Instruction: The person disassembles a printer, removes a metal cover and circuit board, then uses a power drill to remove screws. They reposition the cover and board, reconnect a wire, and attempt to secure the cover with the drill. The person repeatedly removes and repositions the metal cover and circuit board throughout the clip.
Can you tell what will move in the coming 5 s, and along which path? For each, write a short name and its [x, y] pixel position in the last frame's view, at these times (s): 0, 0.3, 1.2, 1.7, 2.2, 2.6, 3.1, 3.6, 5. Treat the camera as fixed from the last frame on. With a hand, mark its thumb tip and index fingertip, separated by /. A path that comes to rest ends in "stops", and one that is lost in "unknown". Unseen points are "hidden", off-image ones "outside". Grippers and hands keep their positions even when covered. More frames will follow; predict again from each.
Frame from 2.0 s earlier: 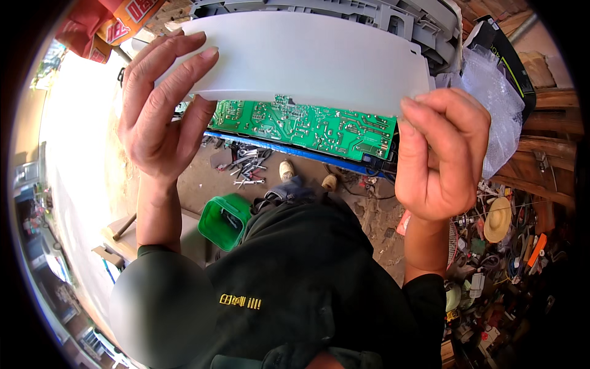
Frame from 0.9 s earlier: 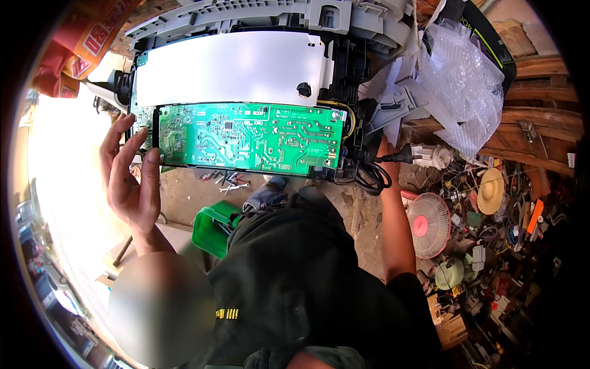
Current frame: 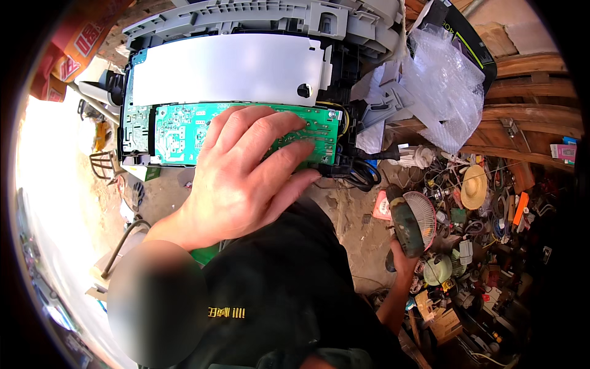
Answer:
teal cordless power drill: [406, 224] [496, 258] [514, 172] [515, 168] [522, 168] [524, 138] [523, 160] [514, 146] [334, 33]
left hand: [298, 176]/[305, 145] [301, 167]/[304, 130] [306, 170]/[313, 133] [308, 169]/[315, 134] [308, 169]/[315, 134] [309, 167]/[315, 135] [309, 168]/[317, 135] [311, 169]/[317, 135] [197, 153]/[168, 143]
right hand: [394, 236]/[404, 225] [472, 282]/[500, 245] [505, 232]/[534, 171] [508, 238]/[539, 162] [513, 237]/[543, 163] [532, 215]/[543, 139] [526, 197]/[507, 85] [537, 219]/[509, 88] [422, 185]/[340, 27]

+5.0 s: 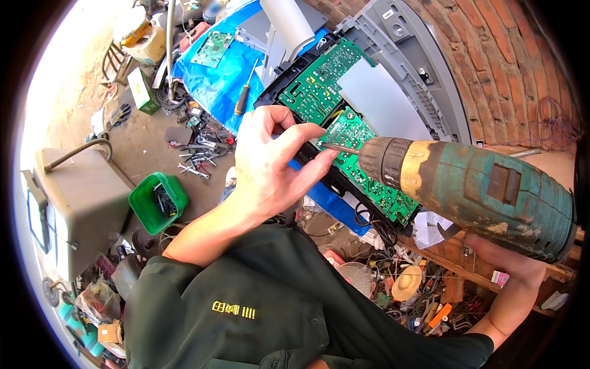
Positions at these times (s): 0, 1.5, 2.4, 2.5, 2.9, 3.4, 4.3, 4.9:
teal cordless power drill: [475, 189] [509, 193] [433, 321] [431, 323] [429, 321] [422, 322] [413, 328] [423, 325]
left hand: [325, 158]/[317, 132] [307, 151]/[317, 125] [324, 164]/[346, 151] [327, 162]/[351, 151] [326, 162]/[355, 153] [334, 180]/[368, 198] [345, 180]/[370, 196] [346, 173]/[374, 194]
right hand: [464, 255]/[481, 193] [496, 257]/[515, 212] [418, 343]/[423, 318] [416, 342]/[422, 317] [413, 339]/[420, 314] [407, 341]/[418, 317] [398, 347]/[399, 325] [407, 333]/[426, 321]

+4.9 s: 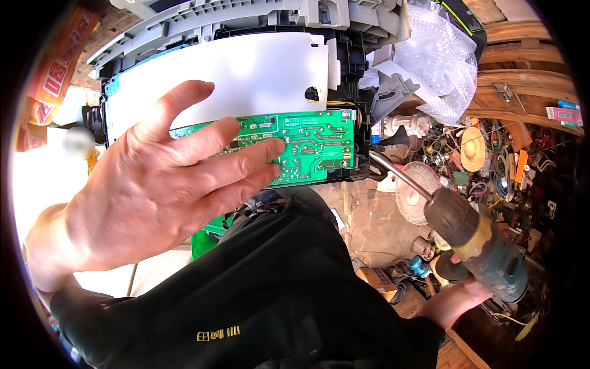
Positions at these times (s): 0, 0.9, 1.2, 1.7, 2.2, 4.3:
teal cordless power drill: [481, 247] [513, 212] [514, 209] [529, 202] [530, 197] [536, 202]
left hand: [213, 184]/[266, 170] [216, 191]/[266, 170] [218, 191]/[262, 167] [224, 193]/[270, 164] [217, 188]/[262, 168] [186, 202]/[156, 184]
right hand: [461, 270]/[487, 234] [495, 245]/[530, 211] [496, 240]/[530, 206] [528, 261]/[557, 197] [533, 248]/[560, 192] [546, 207]/[561, 189]

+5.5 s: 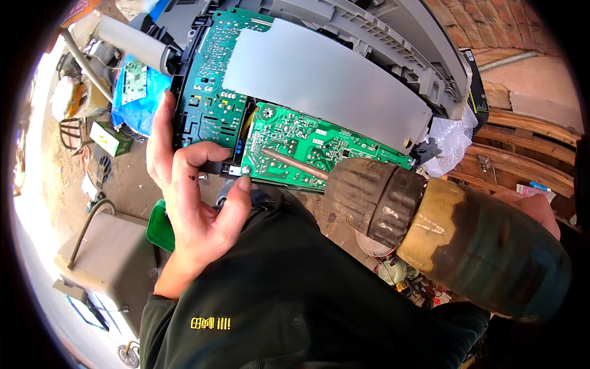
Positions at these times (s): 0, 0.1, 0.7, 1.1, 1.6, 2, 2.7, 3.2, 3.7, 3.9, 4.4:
teal cordless power drill: [466, 238] [464, 244] [451, 270] [456, 268] [467, 289] [475, 308] [472, 310] [471, 326] [516, 281] [541, 281] [423, 234]
left hand: [235, 177]/[219, 156] [235, 177]/[218, 157] [233, 178]/[217, 157] [248, 180]/[233, 153] [255, 182]/[240, 155] [258, 184]/[243, 157] [267, 189]/[246, 159] [277, 193]/[248, 163] [269, 177]/[237, 145] [247, 176]/[212, 131] [231, 107]/[315, 33]
right hand: [454, 262]/[470, 220] [459, 266]/[474, 223] [472, 277]/[481, 231] [471, 285]/[485, 240] [476, 295]/[504, 262] [482, 311]/[517, 284] [484, 302]/[513, 275] [494, 314]/[530, 269] [531, 311]/[560, 271] [515, 300]/[532, 273] [384, 233]/[405, 214]

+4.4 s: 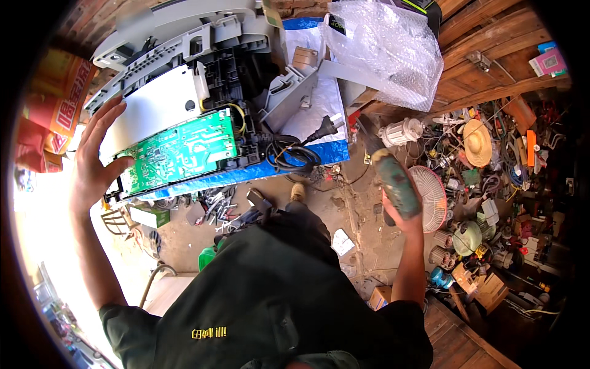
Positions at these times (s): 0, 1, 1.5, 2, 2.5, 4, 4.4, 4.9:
white cover sheet: [155, 109] [152, 109] [100, 138] [176, 154] [182, 151] [180, 158] [183, 158] [185, 159]
teal cordless power drill: [395, 183] [321, 125] [323, 132] [323, 132] hidden hidden hidden hidden
left hand: [125, 161]/[123, 101] [120, 149]/[127, 101] [88, 198]/[78, 152] [147, 194]/[148, 156] [149, 196]/[151, 154] [150, 201]/[151, 164] [152, 201]/[153, 165] [160, 199]/[156, 162]
right hand: [383, 202]/[397, 169] [332, 140]/[327, 113] [380, 143]/[390, 130] [341, 129]/[344, 110] [263, 151]/[245, 112] [255, 144]/[235, 111] [251, 133]/[238, 115] [256, 138]/[244, 108]

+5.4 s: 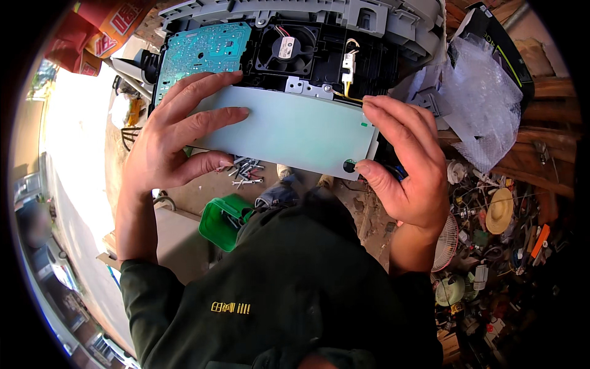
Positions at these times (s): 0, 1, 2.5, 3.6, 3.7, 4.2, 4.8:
white cover sheet: [281, 129] [273, 120] [272, 134] [270, 140] [269, 141] [260, 142] [267, 143]
left hand: [231, 166]/[241, 109] [228, 156]/[230, 98] [219, 131]/[208, 93] [223, 112]/[208, 104] [223, 110]/[203, 104] [207, 115]/[197, 104] [216, 112]/[200, 105]
right hand: [358, 162]/[369, 106] [360, 165]/[366, 118] [339, 188]/[356, 138] [347, 205]/[358, 159] [347, 206]/[357, 160] [349, 217]/[360, 162] [350, 216]/[365, 162]

